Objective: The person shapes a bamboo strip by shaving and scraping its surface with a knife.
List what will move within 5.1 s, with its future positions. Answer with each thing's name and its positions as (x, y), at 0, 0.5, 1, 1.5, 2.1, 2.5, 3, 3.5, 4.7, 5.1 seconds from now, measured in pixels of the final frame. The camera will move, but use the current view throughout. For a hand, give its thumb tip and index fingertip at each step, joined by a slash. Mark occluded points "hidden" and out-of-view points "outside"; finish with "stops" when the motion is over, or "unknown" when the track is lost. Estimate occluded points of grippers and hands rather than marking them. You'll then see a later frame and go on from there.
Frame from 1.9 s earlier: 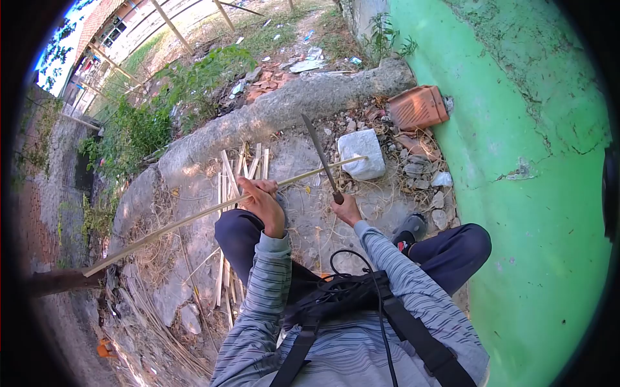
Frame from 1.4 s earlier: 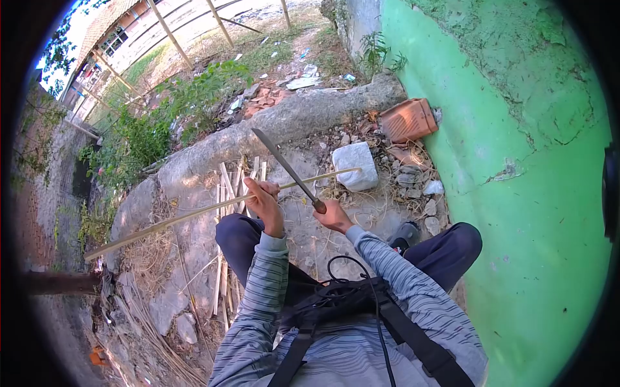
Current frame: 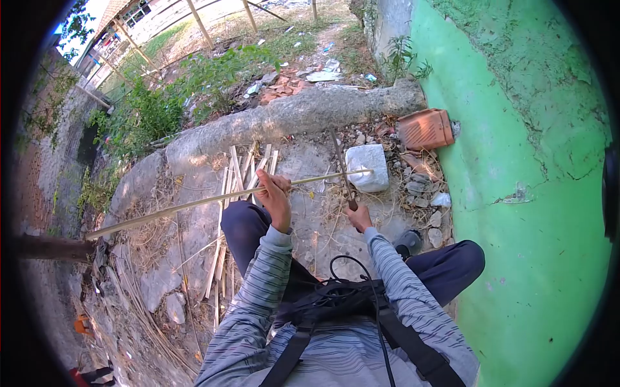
long bamboo strip: (247, 192) (249, 189) (242, 187) (248, 184) (209, 199) (180, 218) (185, 226) (191, 234) (218, 140) (297, 145)
long knife with dark handle: (343, 171) (331, 168) (354, 172) (347, 182) (323, 164) (323, 166) (319, 166) (337, 167) (386, 191) (375, 166)
left hand: (257, 173)/(276, 190) (259, 171)/(279, 188) (255, 169)/(273, 185) (263, 161)/(281, 184) (204, 174)/(234, 203) (170, 194)/(203, 220) (142, 209)/(175, 234) (104, 236)/(141, 258) (217, 142)/(241, 153) (302, 156)/(318, 170)
right hand: (344, 208)/(349, 212) (339, 209)/(345, 212) (361, 209)/(365, 212) (346, 213)/(350, 219) (343, 212)/(352, 213) (340, 216)/(348, 218) (341, 217)/(347, 218) (350, 217)/(356, 219) (375, 217)/(378, 226) (363, 219)/(367, 211)

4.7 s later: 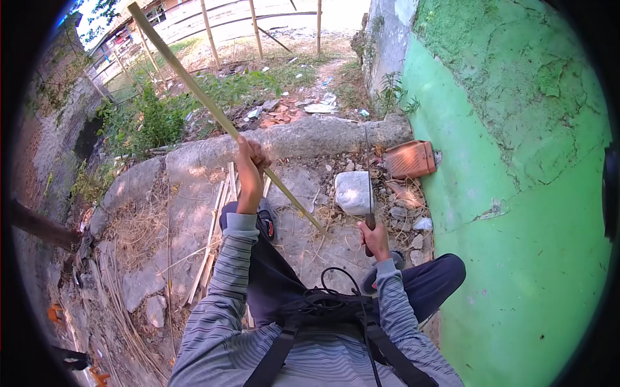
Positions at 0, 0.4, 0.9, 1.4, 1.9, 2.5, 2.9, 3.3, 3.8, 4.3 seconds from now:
long bamboo strip: (237, 136) (298, 153) (319, 155) (330, 153) (327, 156) (327, 144) (314, 162) (326, 191) (336, 178) (351, 165)
long knife with dark handle: (370, 201) (361, 175) (346, 172) (342, 173) (339, 173) (343, 165) (331, 180) (312, 165) (314, 159) (307, 159)
left hand: (237, 137)/(254, 151) (302, 162)/(313, 176) (327, 176)/(321, 165) (337, 190)/(333, 176) (346, 232)/(336, 211) (338, 223)/(344, 219) (333, 219)/(335, 224) (326, 216)/(317, 221) (317, 213)/(311, 217) (318, 212)/(312, 217)
right hand: (360, 224)/(362, 233) (349, 221)/(353, 214) (331, 217)/(337, 200) (328, 216)/(331, 213) (329, 216)/(333, 215) (327, 215)/(332, 211) (317, 220)/(324, 203) (336, 226)/(334, 220) (333, 227)/(333, 234) (350, 177)/(347, 171)

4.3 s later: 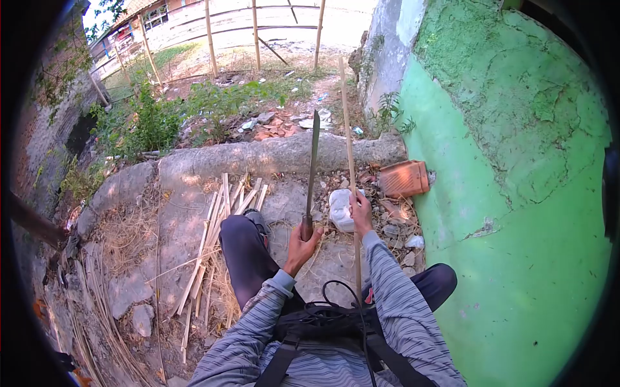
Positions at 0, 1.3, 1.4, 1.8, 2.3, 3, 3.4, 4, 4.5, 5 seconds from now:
long bamboo strip: (353, 184) (356, 214) (357, 211) (355, 213) (355, 222) (369, 227) (378, 242) (367, 248) (366, 230) (362, 225)
long knife with dark handle: (312, 176) (354, 197) (355, 201) (363, 206) (351, 205) (351, 200) (347, 201) (357, 208) (375, 221) (379, 229)
left hand: (322, 229)/(314, 235) (340, 237)/(330, 239) (340, 237)/(331, 239) (346, 241)/(336, 242) (338, 237)/(329, 242) (336, 237)/(329, 241) (334, 236)/(325, 244) (342, 240)/(331, 245) (350, 253)/(340, 253) (353, 259)/(339, 259)
right hand: (351, 195)/(348, 190) (360, 234)/(355, 223) (363, 234)/(361, 224) (361, 232)/(359, 227) (360, 232)/(356, 222) (369, 231)/(366, 222) (378, 237)/(371, 240) (384, 279)/(375, 271) (380, 272)/(372, 260) (379, 268)/(370, 257)

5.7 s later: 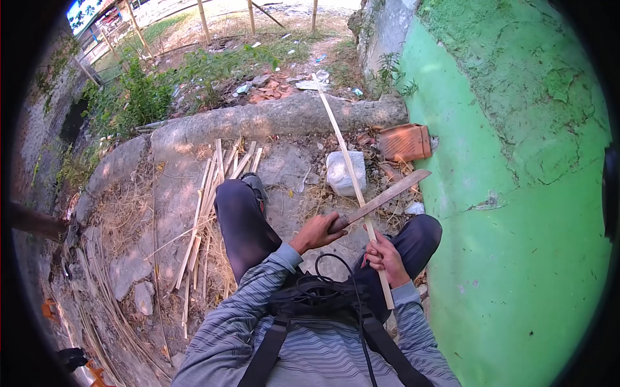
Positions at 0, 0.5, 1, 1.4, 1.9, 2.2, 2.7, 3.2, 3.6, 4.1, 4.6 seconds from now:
long bamboo strip: (357, 190) (349, 186) (347, 183) (349, 181) (351, 189) (349, 192) (351, 194) (353, 196) (356, 196) (362, 203) (365, 195)
long knife with dark handle: (379, 200) (376, 199) (366, 188) (375, 196) (374, 196) (365, 185) (365, 184) (369, 188) (369, 187) (373, 195) (374, 181)
left hand: (346, 232)/(334, 224) (343, 231)/(335, 224) (340, 226)/(329, 225) (341, 228)/(332, 225) (332, 226)/(329, 225) (329, 218)/(325, 218) (327, 215)/(326, 214) (326, 217)/(326, 215) (327, 216)/(328, 212) (327, 212)/(324, 210) (331, 206)/(330, 202)
right hand: (374, 241)/(366, 228) (369, 245)/(362, 230) (370, 247)/(363, 231) (371, 245)/(364, 231) (372, 245)/(362, 232) (372, 247)/(362, 233) (375, 252)/(366, 238) (375, 251)/(366, 236) (377, 254)/(368, 240) (381, 260)/(371, 246) (382, 254)/(372, 238)

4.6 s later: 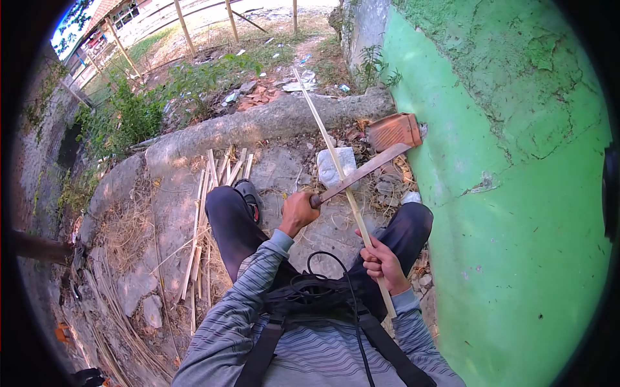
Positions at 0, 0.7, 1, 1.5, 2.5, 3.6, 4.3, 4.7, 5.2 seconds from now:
long bamboo strip: (347, 189) (352, 192) (350, 176) (340, 170) (337, 168) (344, 175) (346, 176) (354, 174) (343, 174)
long knife with dark handle: (357, 174) (335, 144) (350, 147) (339, 148) (344, 145) (351, 147) (341, 134) (343, 124) (328, 112)
left hand: (317, 203)/(316, 199) (302, 183)/(300, 179) (304, 181)/(303, 177) (293, 176)/(293, 173) (301, 178)/(299, 177) (303, 175)/(302, 171) (298, 163)/(297, 162) (297, 155)/(297, 151) (286, 145)/(282, 142)
right hand: (370, 247)/(359, 232) (380, 253)/(368, 238) (381, 249)/(368, 234) (367, 246)/(357, 229) (358, 229)/(357, 214) (363, 237)/(363, 222) (368, 242)/(368, 224) (378, 253)/(378, 235) (372, 253)/(370, 233)

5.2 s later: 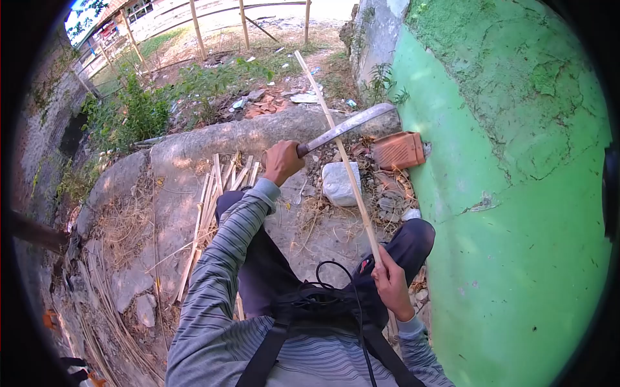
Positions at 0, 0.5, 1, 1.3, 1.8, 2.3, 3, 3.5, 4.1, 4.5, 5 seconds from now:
long bamboo strip: (356, 188) (346, 196) (350, 164) (349, 156) (348, 154) (347, 148) (345, 155) (347, 168) (346, 158) (347, 162) (351, 174)
long knife with dark handle: (342, 128) (304, 112) (342, 135) (350, 144) (351, 143) (358, 153) (352, 145) (343, 129) (346, 134) (346, 136) (341, 129)
left hand: (300, 156)/(296, 153) (274, 146)/(270, 142) (296, 160)/(295, 158) (300, 165)/(299, 161) (300, 166)/(300, 162) (304, 170)/(304, 166) (301, 165)/(301, 161) (294, 154)/(294, 152) (297, 158)/(295, 157) (295, 160)/(296, 156) (295, 154)/(294, 153)
right hand: (379, 263)/(378, 245) (379, 277)/(376, 259) (370, 229)/(360, 214) (364, 215)/(356, 200) (363, 211)/(354, 197) (359, 203)/(352, 188) (359, 208)/(351, 192) (368, 236)/(360, 219) (365, 235)/(359, 218) (366, 237)/(359, 219) (370, 247)/(363, 229)

